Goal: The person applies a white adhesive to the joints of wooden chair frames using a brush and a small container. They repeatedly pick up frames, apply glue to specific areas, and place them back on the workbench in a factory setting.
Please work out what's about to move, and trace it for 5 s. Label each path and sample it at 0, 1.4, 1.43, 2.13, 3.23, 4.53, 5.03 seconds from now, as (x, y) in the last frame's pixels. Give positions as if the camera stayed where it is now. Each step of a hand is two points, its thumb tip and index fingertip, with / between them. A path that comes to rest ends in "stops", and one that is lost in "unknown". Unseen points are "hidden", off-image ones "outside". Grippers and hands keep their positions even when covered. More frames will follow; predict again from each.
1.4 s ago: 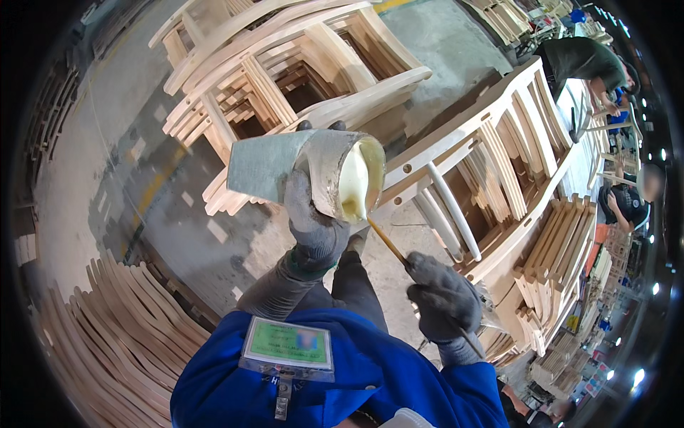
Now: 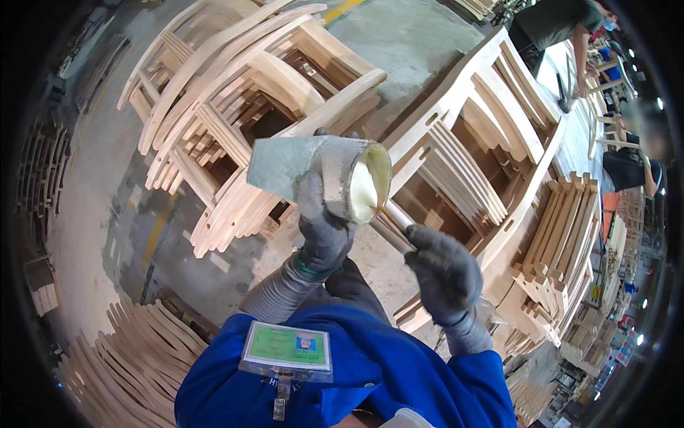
glue cup with grey handle: (348, 180) (309, 164) (306, 164) (316, 159) (422, 178) (440, 200) (422, 185)
thin glue brush: (415, 238) (478, 112) (474, 111) (465, 127) (508, 231) (541, 260) (536, 235)
left hand: (308, 174)/(327, 141) (299, 176)/(283, 143) (298, 173)/(283, 141) (298, 145)/(304, 126) (399, 145)/(416, 144) (424, 171)/(436, 171) (406, 153)/(420, 158)
right hand: (409, 263)/(413, 250) (468, 109)/(466, 111) (465, 108)/(464, 111) (452, 129)/(454, 123) (501, 232)/(513, 223) (542, 263)/(542, 261) (526, 222)/(527, 232)

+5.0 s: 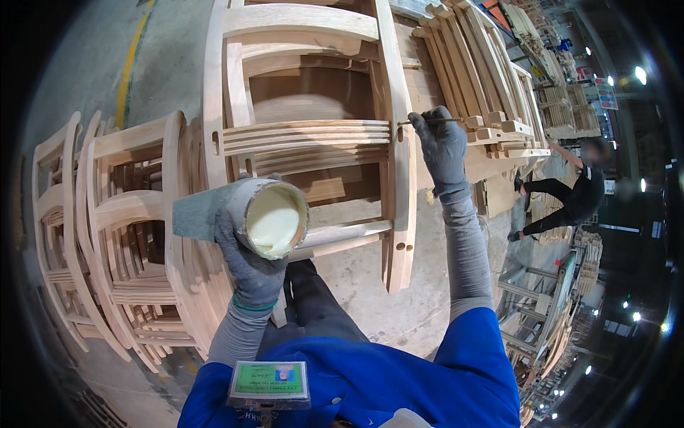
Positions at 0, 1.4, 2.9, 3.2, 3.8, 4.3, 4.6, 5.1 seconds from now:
glue cup with grey handle: (266, 217) (249, 229) (446, 304) (489, 285) (521, 228) (555, 170) (533, 157) (462, 126)
thin glue brush: (438, 120) (421, 128) (522, 302) (530, 311) (555, 269) (570, 188) (566, 165) (509, 112)
left hand: (218, 220)/(242, 190) (200, 233)/(226, 194) (418, 303)/(430, 275) (485, 280)/(485, 264) (522, 212)/(524, 212) (565, 165)/(561, 160) (525, 145)/(524, 143) (435, 118)/(429, 112)
right hand: (414, 118)/(425, 126) (409, 128)/(415, 127) (520, 297)/(523, 294) (529, 308)/(531, 308) (553, 265)/(555, 263) (564, 188)/(569, 185) (562, 167)/(565, 164) (501, 140)/(507, 112)

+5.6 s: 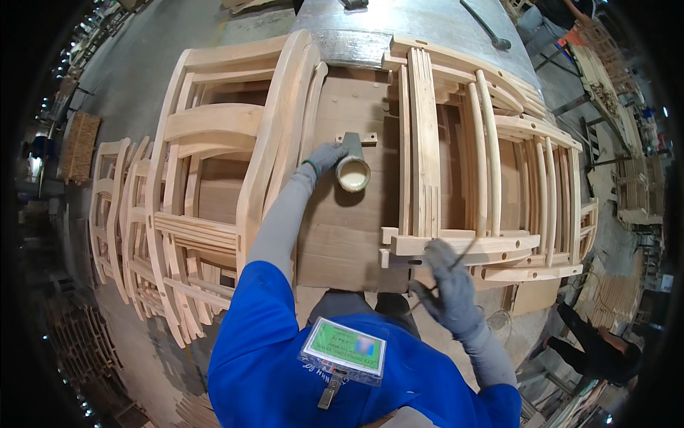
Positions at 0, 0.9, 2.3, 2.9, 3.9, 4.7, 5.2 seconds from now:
glue cup with grey handle: (353, 172) (368, 184) hidden hidden hidden hidden hidden
wooden chair side frame: (579, 237) (579, 237) (579, 237) (579, 237) (580, 226) (617, 232) (636, 222)
left hand: (349, 148)/(348, 150) (324, 259)/(331, 245) (589, 297)/(589, 291) (601, 222)/(594, 212) (574, 210)/(567, 205) (609, 238)/(597, 225) (620, 259)/(609, 256)
right hand: (415, 284)/(428, 251) (377, 282)/(374, 274) (537, 345)/(539, 343) (587, 281)/(579, 288) (576, 233)/(574, 237) (617, 243)/(613, 243) (635, 209)/(631, 201)

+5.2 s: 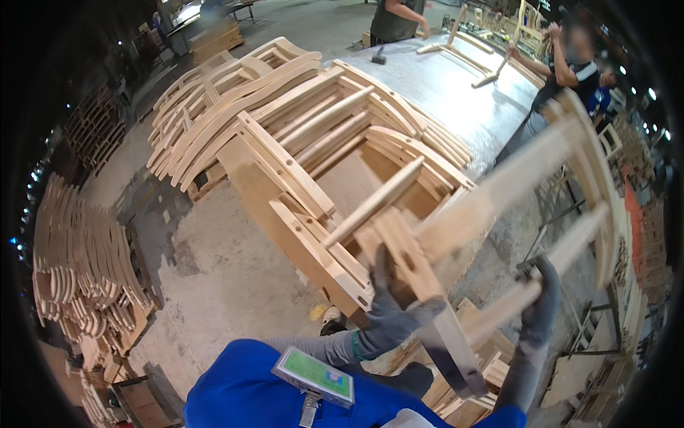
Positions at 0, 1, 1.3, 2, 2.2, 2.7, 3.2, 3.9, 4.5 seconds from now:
wooden chair side frame: (497, 241) (297, 123) (312, 114) (320, 112) stops
wooden chair side frame: hidden hidden hidden (496, 388) (496, 388) (496, 388) (493, 392) (549, 366) (452, 254)
left hand: (435, 300)/(383, 243) (249, 123)/(230, 129) (250, 118)/(234, 124) (364, 222)/(360, 190) (434, 294)/(447, 269) (449, 350)/(448, 331) (456, 346)/(454, 328) (553, 391)/(561, 379) (442, 246)/(434, 214)
right hand: (538, 269)/(533, 257) (296, 113)/(309, 125) (285, 191)/(299, 154) (461, 279)/(477, 275) (488, 363)/(491, 372) (492, 387)/(483, 400) (493, 399)/(491, 406) (542, 399)/(561, 381) (482, 328)/(494, 310)

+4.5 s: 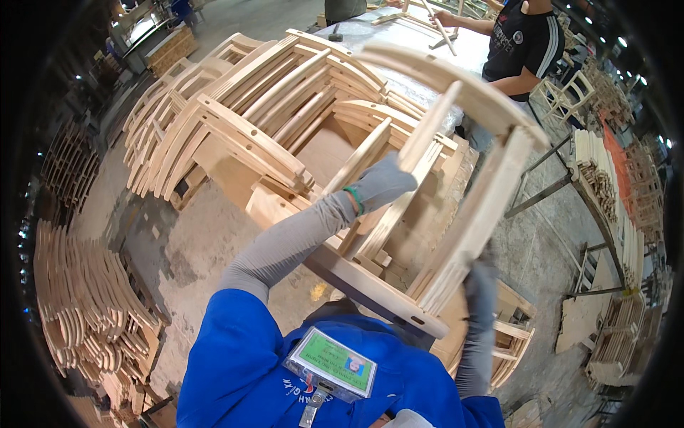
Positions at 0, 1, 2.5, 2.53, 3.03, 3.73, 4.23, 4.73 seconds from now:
wooden chair side frame: (433, 198) (354, 202) (365, 170) stops
left hand: (420, 189)/(407, 163) (322, 174)/(331, 162) (361, 162)/(364, 140) (371, 162)/(369, 139) (454, 281)/(460, 264) (533, 240)/(541, 230) (533, 242)/(540, 231) (495, 310)/(492, 296)
right hand: (477, 265)/(485, 246) (397, 230)/(416, 222) (437, 276)/(459, 274) (448, 291)/(465, 291) (489, 347)/(483, 360) (498, 346)/(494, 345) (499, 345)/(493, 343) (506, 360)/(502, 360)

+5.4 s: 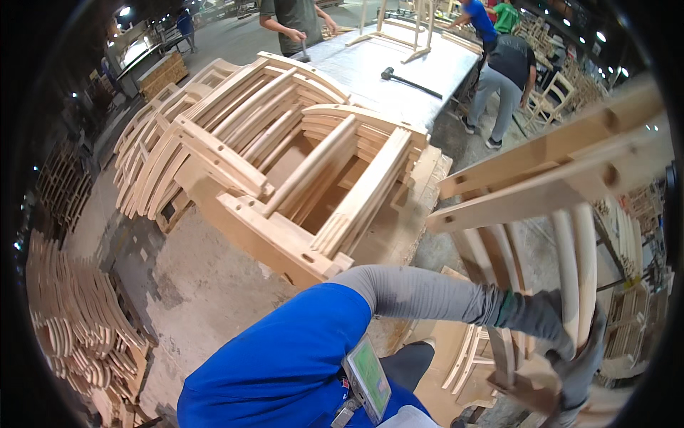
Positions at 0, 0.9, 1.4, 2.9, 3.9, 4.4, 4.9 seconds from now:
pair of wooden chair side frames: (540, 278) (395, 119) (339, 169) (329, 155) hidden hidden hidden
left hand: (565, 354)/(578, 322) (387, 276)/(440, 224) (240, 235)/(254, 224) (229, 169)/(221, 157) unknown
right hand: (553, 346)/(596, 303) (592, 98)/(580, 82) (347, 61)/(359, 72) (350, 245)/(339, 240) (480, 355)/(479, 371) (470, 349)/(467, 353) (480, 362)/(477, 363)

